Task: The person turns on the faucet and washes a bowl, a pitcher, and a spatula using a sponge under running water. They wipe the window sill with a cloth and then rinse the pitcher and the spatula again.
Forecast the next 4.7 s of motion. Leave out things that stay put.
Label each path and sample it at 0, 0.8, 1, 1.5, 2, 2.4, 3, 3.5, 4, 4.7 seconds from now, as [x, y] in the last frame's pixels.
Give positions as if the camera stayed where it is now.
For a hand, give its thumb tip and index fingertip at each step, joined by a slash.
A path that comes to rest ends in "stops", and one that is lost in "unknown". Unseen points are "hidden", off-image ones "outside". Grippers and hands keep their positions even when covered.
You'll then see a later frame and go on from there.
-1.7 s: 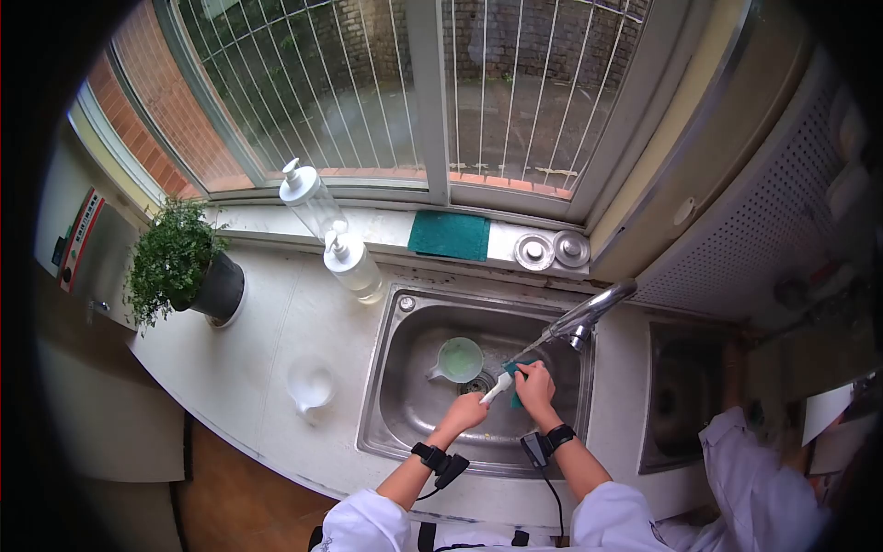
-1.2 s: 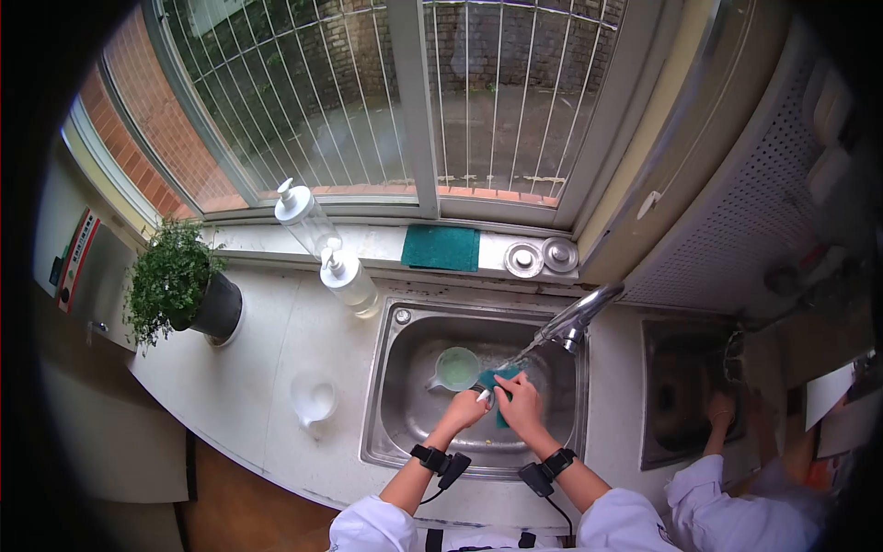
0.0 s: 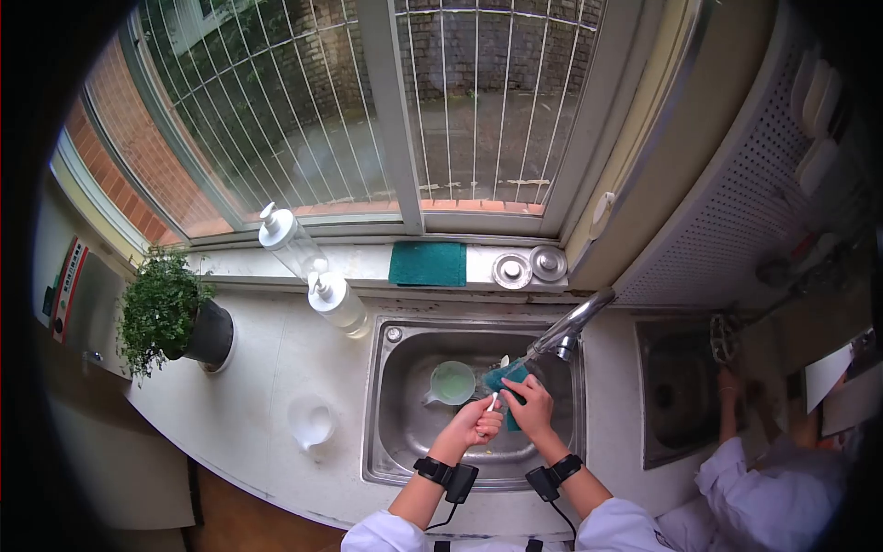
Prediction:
white spatula: [494, 402] [479, 379] [487, 382] [497, 396] [484, 389] [485, 392] [492, 377] [486, 384] [492, 397] [475, 401]
green scouring sponge: [509, 379] [523, 390] [521, 393] [503, 372] [519, 373] [514, 382] [506, 410] [508, 385] [535, 390] [524, 390]
left hand: [491, 396]/[492, 407] [483, 396]/[486, 405] [485, 402]/[490, 409] [492, 408]/[504, 407] [474, 409]/[483, 408] [476, 406]/[481, 415] [482, 394]/[472, 405] [482, 394]/[477, 407] [481, 415]/[481, 439] [464, 427]/[454, 429]
right hand: [509, 389]/[512, 377] [527, 381]/[524, 378] [528, 391]/[530, 387] [506, 380]/[508, 375] [518, 367]/[521, 359] [517, 375]/[521, 366] [499, 404]/[500, 395] [508, 379]/[514, 376] [533, 386]/[537, 376] [520, 386]/[526, 373]

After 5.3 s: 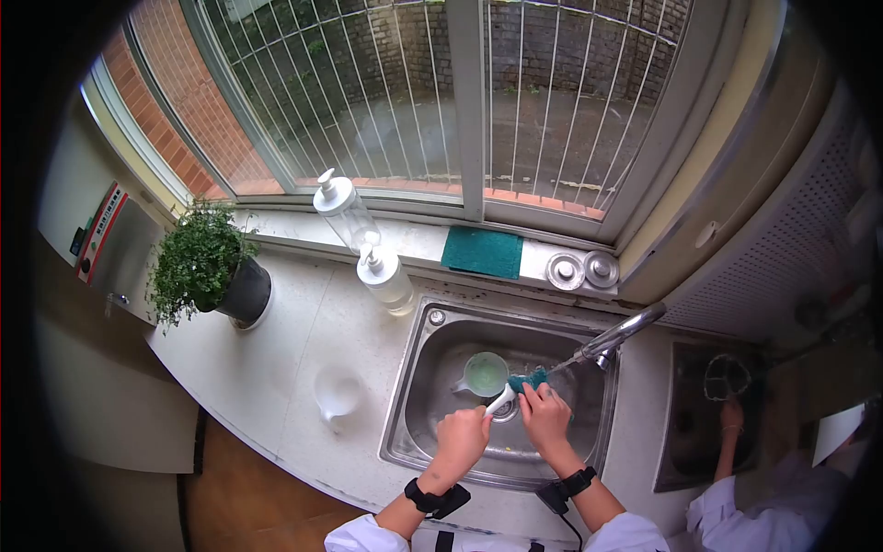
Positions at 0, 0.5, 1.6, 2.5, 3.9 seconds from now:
white spatula: [498, 403] [458, 401] [328, 404] stops
green scouring sponge: [528, 382] [551, 406] [546, 428] [532, 402] [543, 381]
small plastic pitcher with long spout: [484, 374] [484, 374] [486, 376] [521, 389] [529, 390]
left hand: [491, 417]/[483, 420] [438, 426]/[437, 417] [468, 390]/[458, 379] [491, 402]/[494, 419] [526, 402]/[514, 401]
right hand: [527, 395]/[531, 386] [552, 398]/[558, 391] [547, 416]/[544, 418] [523, 417]/[526, 401] [547, 379]/[549, 367]

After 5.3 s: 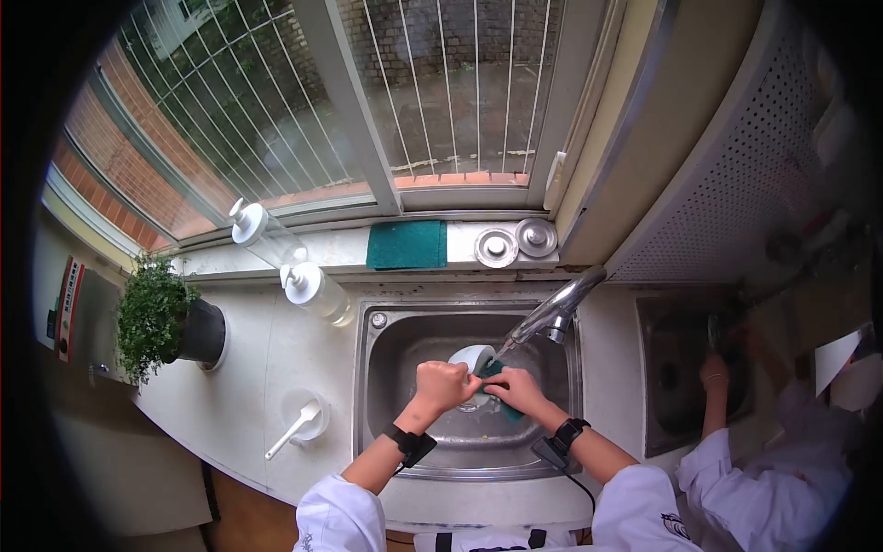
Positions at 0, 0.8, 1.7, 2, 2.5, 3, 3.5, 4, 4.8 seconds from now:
green scouring sponge: [502, 386] [488, 408] [475, 402] [484, 395] [478, 388] [487, 383] [491, 385] [454, 392] [494, 396]
small plastic pitcher with long spout: [473, 364] [482, 375] [464, 386] [477, 374] [475, 371] [480, 362] [480, 359] [469, 379] [465, 387]
left hand: [470, 376]/[459, 380] [466, 386]/[455, 395] [439, 359]/[426, 348] [462, 377]/[457, 361] [456, 370]/[463, 354] [459, 358]/[467, 341] [457, 360]/[466, 342] [448, 372]/[451, 364] [451, 387]/[454, 375]
right hand: [488, 389]/[486, 379] [480, 376]/[463, 397] [482, 415]/[477, 411] [474, 414]/[468, 404] [486, 406]/[473, 389] [486, 400]/[477, 385] [478, 405]/[469, 392] [453, 406]/[435, 396] [474, 412]/[475, 404]

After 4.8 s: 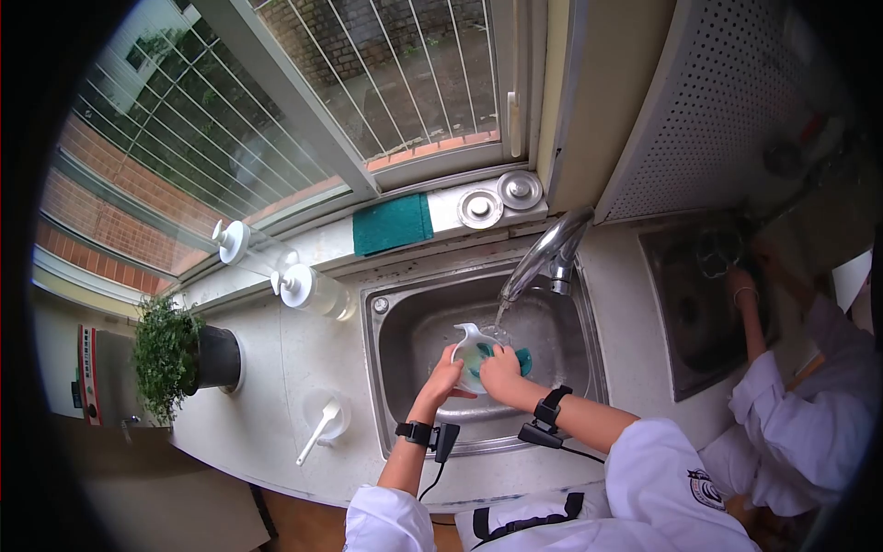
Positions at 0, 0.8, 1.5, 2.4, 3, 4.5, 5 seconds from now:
green scouring sponge: [508, 360] [503, 353] [564, 375] [568, 372] [536, 331] [544, 341] [501, 335]
small plastic pitcher with long spout: [476, 356] [486, 330] [499, 320] [495, 347] [507, 319] [503, 319] [455, 326]
left hand: [462, 359]/[464, 346] [467, 335]/[465, 312] [501, 342]/[498, 319] [507, 362]/[518, 356] [520, 342]/[526, 341] [480, 343]/[469, 316] [446, 350]/[425, 323]
right hand: [490, 380]/[490, 372] [497, 374]/[483, 360] [568, 393]/[563, 371] [574, 395]/[568, 373] [543, 365]/[529, 341] [502, 353]/[497, 344] [507, 330]/[493, 316]

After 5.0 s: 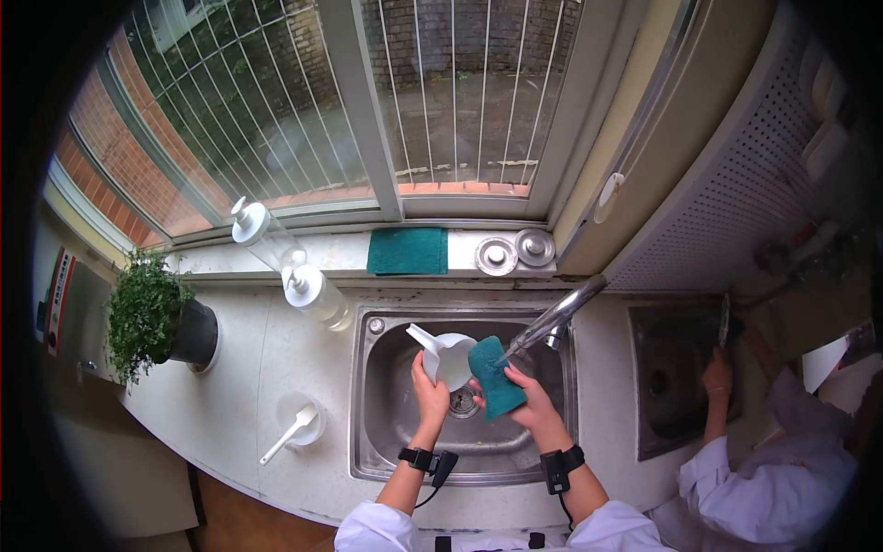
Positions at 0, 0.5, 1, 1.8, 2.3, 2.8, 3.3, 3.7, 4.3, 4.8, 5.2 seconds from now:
green scouring sponge: [495, 377] [496, 403] [502, 418] [378, 248] [397, 247] [408, 249] stops
small plastic pitcher with long spout: [450, 360] [398, 407] [385, 424] [375, 414] [375, 410] [401, 401] [454, 360] [500, 395] [489, 367] [486, 374] [531, 432]
left hand: [436, 381]/[421, 352] [390, 428]/[368, 406] [378, 443]/[358, 420] [363, 432]/[349, 408] [361, 428]/[350, 402] [381, 411]/[378, 393] [432, 375]/[436, 344] [482, 374]/[485, 365] [426, 404]/[426, 398] [371, 440]/[391, 455] [372, 436]/[410, 423]
right hand: [505, 372]/[491, 358] [497, 438]/[481, 425] [506, 440]/[501, 430] [383, 266]/[361, 255] [374, 255]/[376, 229] [391, 380]/[382, 357] [541, 465]/[536, 450] [528, 405]/[521, 379] [515, 365]/[513, 354] [506, 375]/[516, 356] [526, 423]/[534, 405]

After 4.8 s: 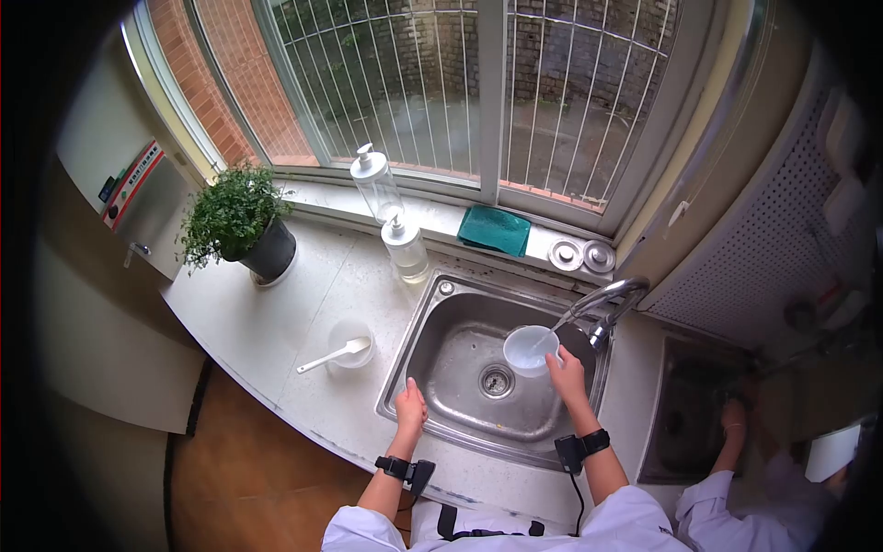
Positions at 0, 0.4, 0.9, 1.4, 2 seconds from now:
small plastic pitcher with long spout: [531, 351] [555, 412] [578, 433] [511, 408] [446, 426]
chrome faucet handle: [599, 338] [599, 338] [599, 338] [600, 332] [571, 344]
left hand: [413, 378]/[424, 397] [414, 374]/[451, 374] [491, 345]/[520, 347] [489, 391]/[502, 397] [440, 407]/[439, 413]
right hand: [548, 355]/[560, 343] [553, 402]/[564, 389] [575, 407]/[581, 405] [574, 329]/[570, 342] [482, 384]/[480, 371]

